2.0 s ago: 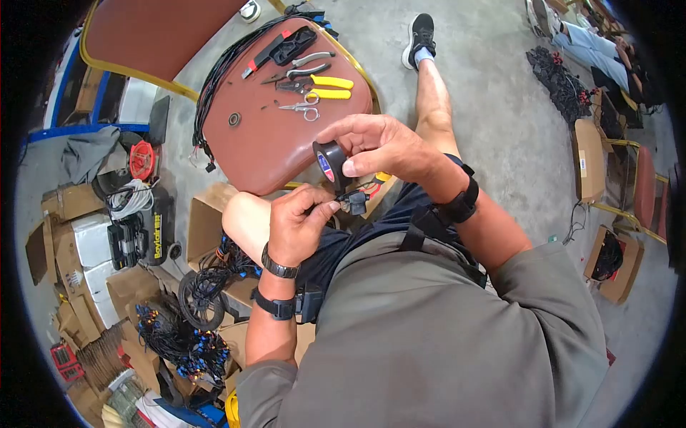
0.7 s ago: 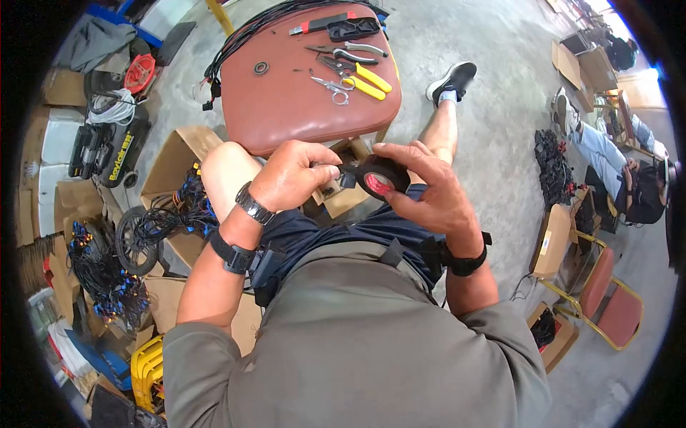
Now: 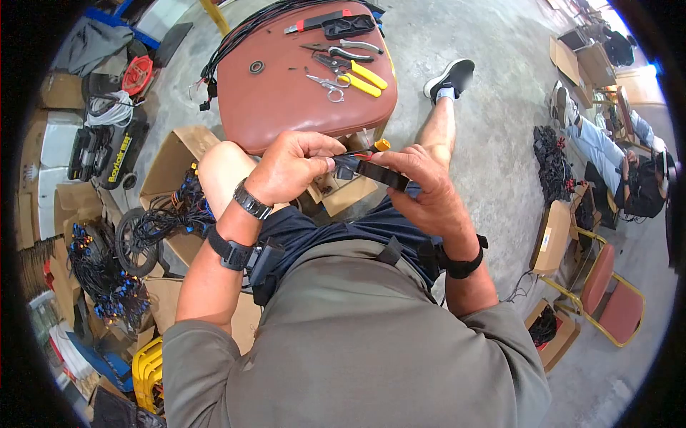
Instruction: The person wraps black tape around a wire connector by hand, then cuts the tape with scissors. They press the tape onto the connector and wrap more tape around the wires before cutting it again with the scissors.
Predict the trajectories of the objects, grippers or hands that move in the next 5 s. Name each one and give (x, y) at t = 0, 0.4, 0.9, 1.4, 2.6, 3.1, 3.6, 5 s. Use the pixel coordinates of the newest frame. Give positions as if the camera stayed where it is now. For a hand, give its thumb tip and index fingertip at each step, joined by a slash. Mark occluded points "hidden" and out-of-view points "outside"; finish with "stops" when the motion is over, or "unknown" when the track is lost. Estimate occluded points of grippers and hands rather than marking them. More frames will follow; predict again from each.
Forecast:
black electrical tape roll: (385, 175) (391, 183) (381, 185) (377, 182) (381, 180) (382, 191) (371, 195) (362, 168)
wire harness with yellow connector: (346, 165) (345, 165) (349, 169) (360, 174) (351, 178) (352, 179) (354, 191) (343, 159)
left hand: (331, 164)/(344, 152) (327, 164)/(343, 152) (333, 169)/(339, 160) (343, 178)/(350, 167) (333, 178)/(339, 172) (330, 176)/(337, 172) (334, 185)/(338, 183) (329, 164)/(334, 152)
right hand: (397, 187)/(379, 159) (398, 191)/(384, 167) (376, 205)/(370, 169) (368, 192)/(365, 178) (365, 194)/(366, 144) (379, 183)/(362, 169) (378, 176)/(375, 173) (385, 166)/(381, 157)

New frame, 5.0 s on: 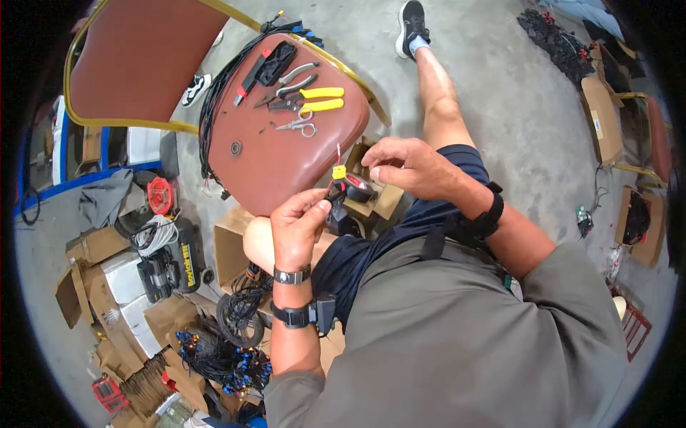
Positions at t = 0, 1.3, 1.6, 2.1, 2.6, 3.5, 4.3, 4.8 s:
black electrical tape roll: (359, 188) (375, 191) (370, 197) (343, 193) (334, 184) (331, 184) hidden hidden
wire harness with yellow connector: (337, 192) (344, 178) (338, 182) (310, 174) (307, 174) (306, 176) (311, 175) (310, 184)
left hand: (327, 204)/(326, 191) (360, 216)/(334, 182) (341, 202)/(330, 176) (309, 191)/(306, 172) (305, 187)/(297, 180) (292, 188)/(284, 181) (304, 187)/(291, 173) (296, 191)/(281, 177)
right hand: (375, 176)/(369, 168) (355, 176)/(358, 180) (350, 182)/(350, 187) (335, 178)/(325, 172) (323, 190)/(317, 172) (325, 191)/(313, 171) (324, 186)/(327, 185) (323, 194)/(321, 199)

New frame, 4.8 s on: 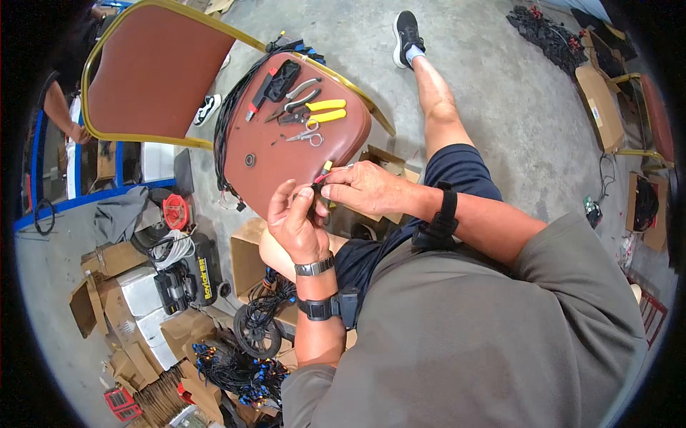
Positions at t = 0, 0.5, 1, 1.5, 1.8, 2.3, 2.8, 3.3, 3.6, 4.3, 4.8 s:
black electrical tape roll: hidden hidden (343, 179) (346, 192) (366, 204) (362, 201) (346, 178) (345, 174) (359, 197) (380, 210) (392, 217)
wire harness with yellow connector: (318, 184) (327, 186) (346, 214) (361, 232) (367, 228) (373, 225) (377, 219) (355, 210) (337, 197) (350, 200) (353, 202)
left hand: (305, 191)/(292, 179) (315, 196)/(308, 181) (330, 222)/(323, 211) (349, 240)/(343, 237) (357, 239)/(350, 233) (370, 239)/(361, 227) (377, 230)/(370, 222) (364, 213)/(355, 198) (345, 207)/(334, 186) (359, 207)/(348, 179) (357, 210)/(344, 180)
right hand: (329, 192)/(329, 198) (336, 192)/(332, 183) (347, 198)/(324, 168) (362, 214)/(337, 179) (374, 219)/(353, 190) (360, 196)/(350, 186) (350, 190)/(327, 166) (362, 194)/(329, 150) (383, 220)/(343, 169) (367, 203)/(375, 206) (370, 205)/(371, 207)

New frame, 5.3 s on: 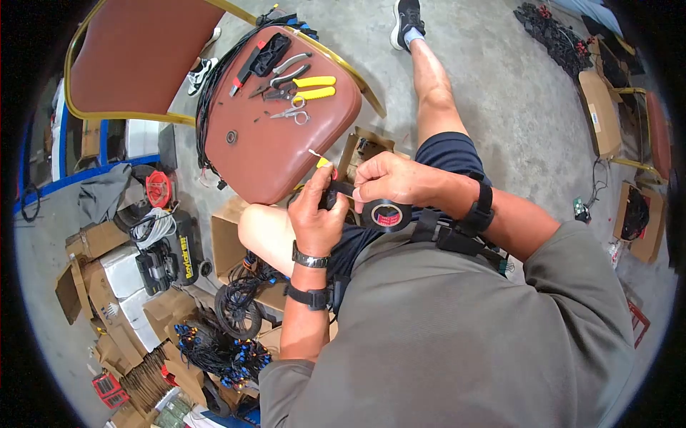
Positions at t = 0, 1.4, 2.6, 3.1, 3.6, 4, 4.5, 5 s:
black electrical tape roll: (387, 215) (369, 205) (350, 163) (352, 161) (355, 187) (374, 192) (376, 192) (380, 196)
wire harness with yellow connector: (332, 188) (329, 185) (368, 203) (345, 200) (323, 179) (341, 183) stops
left hand: (338, 194)/(327, 163) (332, 195)/(321, 166) (366, 218)/(354, 190) (355, 204)/(338, 182) (332, 187)/(324, 168) (350, 191)/(340, 172) (351, 192)/(337, 168) (346, 195)/(335, 172)
right hand: (357, 197)/(360, 203) (344, 183)/(336, 177) (354, 154)/(340, 146) (380, 174)/(339, 135) (383, 189)/(358, 175) (354, 183)/(362, 188) (356, 186)/(353, 184) (356, 189)/(358, 192)

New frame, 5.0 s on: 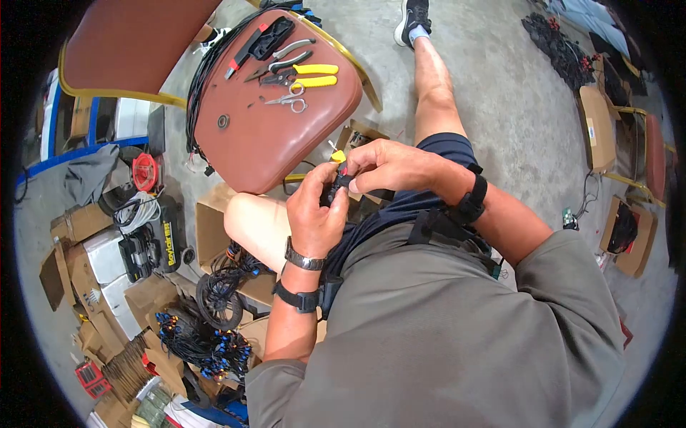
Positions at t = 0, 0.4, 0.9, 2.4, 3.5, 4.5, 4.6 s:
black electrical tape roll: (377, 193) (374, 201) (380, 207) (372, 189) (335, 168) (363, 196) (366, 200)
wire harness with yellow connector: (340, 181) (335, 181) (329, 184) (355, 196) (349, 197) (341, 186) (343, 187)
left hand: (342, 190)/(332, 165) (337, 188)/(331, 168) (331, 190)/(327, 171) (355, 202)/(349, 186) (354, 202)/(338, 201) (339, 193)/(333, 185) (342, 195)/(337, 186)
right hand: (353, 184)/(355, 187) (351, 185)/(354, 191) (355, 193)/(362, 197) (350, 159)/(344, 175) (353, 180)/(337, 166) (356, 192)/(353, 184) (357, 193)/(350, 187)

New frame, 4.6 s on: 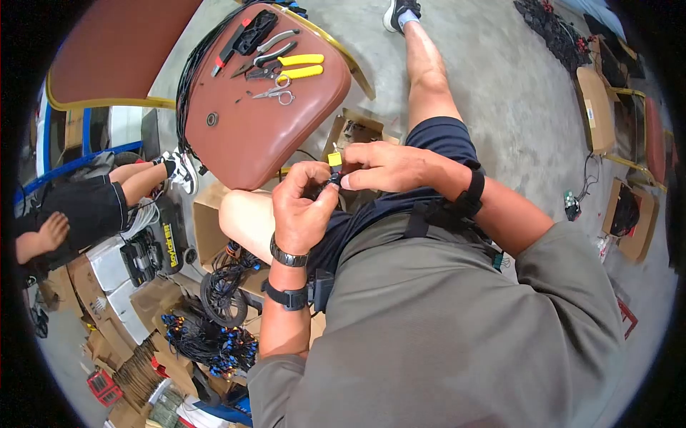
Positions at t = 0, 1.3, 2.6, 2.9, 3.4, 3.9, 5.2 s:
black electrical tape roll: (358, 190) hidden hidden (364, 192) hidden hidden (320, 144)
wire harness with yellow connector: (333, 178) (327, 173) (339, 191) (348, 194) (357, 200) (358, 202) (357, 184)
left hand: (332, 186)/(326, 177) (324, 179)/(312, 161) (337, 201)/(333, 187) (339, 206)/(337, 192) (345, 210)/(345, 202) (350, 212)/(349, 206) (351, 197)/(346, 195)
right hand: (347, 184)/(341, 178) (338, 172)/(349, 180) (340, 155)/(342, 171) (343, 151)/(335, 166) (333, 171)/(342, 185) (330, 172)/(330, 178) (328, 150)/(314, 124)

